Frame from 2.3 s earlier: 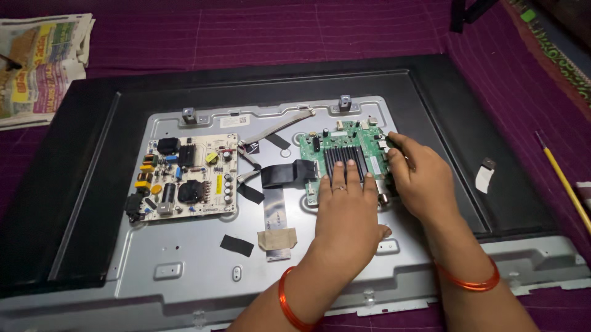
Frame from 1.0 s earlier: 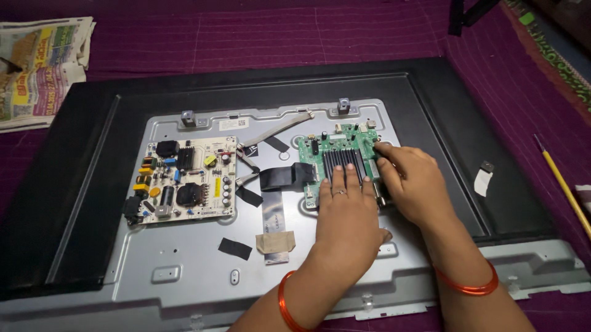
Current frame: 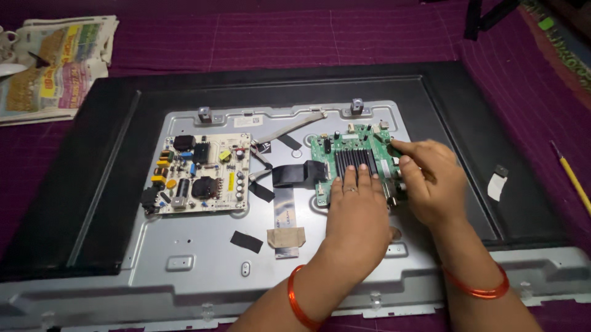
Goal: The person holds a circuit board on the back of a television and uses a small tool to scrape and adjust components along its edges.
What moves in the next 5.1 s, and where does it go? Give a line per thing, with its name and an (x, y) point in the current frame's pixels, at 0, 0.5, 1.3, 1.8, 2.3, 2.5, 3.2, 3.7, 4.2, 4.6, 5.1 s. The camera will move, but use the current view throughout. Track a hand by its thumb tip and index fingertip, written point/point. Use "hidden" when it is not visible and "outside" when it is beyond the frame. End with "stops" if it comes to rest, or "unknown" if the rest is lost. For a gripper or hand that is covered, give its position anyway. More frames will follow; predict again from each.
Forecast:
small green-handled metal scraper tool: (397, 150) (399, 164) (400, 162) (415, 168) (415, 167) (414, 168) (417, 170) (412, 170) (417, 165) (409, 166) (406, 166)
right hand: (404, 157)/(398, 143) (400, 164)/(391, 156) (400, 164)/(393, 154) (417, 161)/(405, 158) (403, 162)/(403, 156) (402, 165)/(402, 159) (405, 164)/(403, 158) (399, 167)/(397, 160) (404, 159)/(403, 153) (398, 164)/(397, 154) (396, 164)/(396, 156)

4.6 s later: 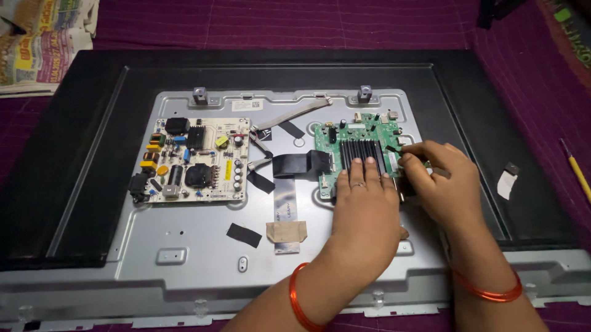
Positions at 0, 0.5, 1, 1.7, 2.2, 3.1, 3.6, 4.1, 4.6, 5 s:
small green-handled metal scraper tool: (418, 160) (417, 160) (435, 166) (431, 168) (458, 156) (445, 161) stops
left hand: (402, 234)/(380, 172) (402, 234)/(382, 174) (403, 234)/(382, 174) (403, 234)/(383, 175) (406, 234)/(395, 173) stops
right hand: (407, 158)/(407, 148) (406, 158)/(406, 149) (424, 158)/(421, 157) (420, 161)/(416, 160) (439, 150)/(443, 146) (425, 158)/(429, 158) (420, 162)/(423, 157) stops

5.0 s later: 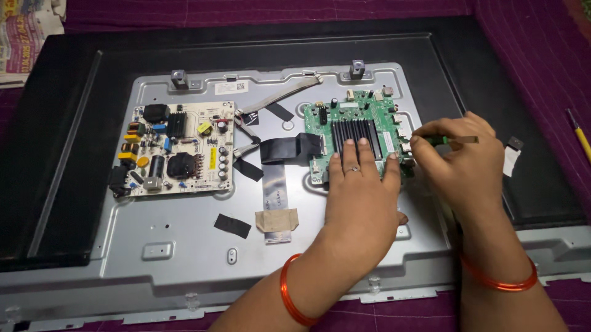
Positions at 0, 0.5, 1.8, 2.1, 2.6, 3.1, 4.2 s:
small green-handled metal scraper tool: (440, 140) (437, 142) (442, 143) (434, 143) (437, 141) (476, 139) (435, 145)
left hand: (404, 218)/(390, 154) (402, 216)/(390, 151) (404, 221)/(389, 156) (403, 220)/(390, 157) (403, 220)/(390, 155) (400, 220)/(390, 165) (402, 224)/(388, 167)
right hand: (417, 141)/(420, 134) (415, 141)/(418, 136) (418, 142)/(421, 138) (414, 144)/(416, 141) (416, 143)/(418, 139) (463, 139)/(451, 130) (423, 146)/(414, 145)

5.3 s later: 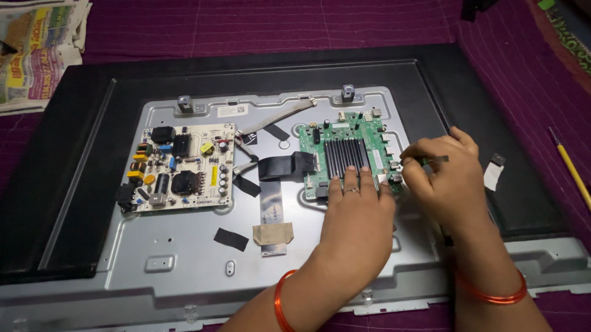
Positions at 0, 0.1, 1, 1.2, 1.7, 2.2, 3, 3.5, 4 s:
small green-handled metal scraper tool: (422, 161) (420, 161) (426, 158) (440, 157) (423, 159) (422, 158) (425, 159) (420, 159) (419, 161)
left hand: (386, 227)/(379, 183) (386, 226)/(379, 182) (392, 232)/(381, 188) (392, 230)/(379, 184) (391, 230)/(380, 184) (397, 234)/(388, 172) (397, 236)/(383, 179) stops
right hand: (410, 161)/(406, 159) (408, 164)/(405, 161) (412, 158)/(407, 158) (425, 156)/(419, 151) (411, 158)/(406, 160) (409, 160)/(404, 161) (414, 159)/(406, 159) (409, 158)/(403, 159) (407, 159)/(401, 158)

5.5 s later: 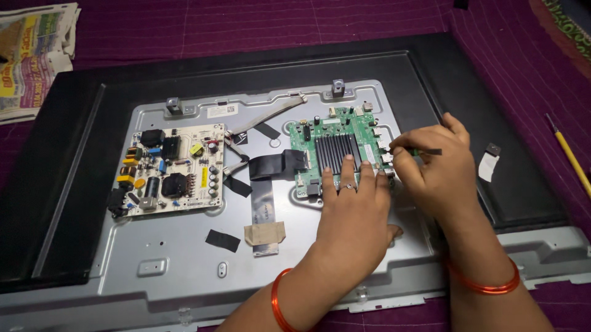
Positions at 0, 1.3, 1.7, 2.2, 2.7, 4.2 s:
small green-handled metal scraper tool: (413, 151) (410, 152) (416, 150) (436, 175) (444, 157) (420, 151)
right hand: (399, 152)/(395, 149) (397, 153)/(393, 150) (403, 152)/(398, 149) (451, 177)/(436, 171) (426, 149)/(418, 151) (402, 148)/(408, 148)

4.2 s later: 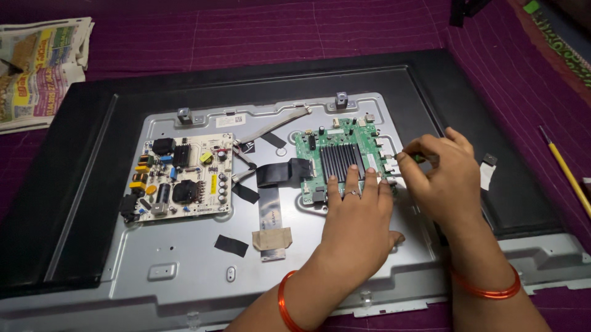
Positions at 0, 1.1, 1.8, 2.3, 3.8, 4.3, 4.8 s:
small green-handled metal scraper tool: (417, 158) (423, 146) (407, 154) (406, 156) (400, 151) (397, 158) (397, 158)
right hand: (400, 155)/(406, 155) (409, 143)/(415, 141) (401, 153)/(403, 147) (401, 155)/(401, 151) (394, 154)/(398, 148) (391, 160)/(391, 154) (390, 161)/(393, 155)

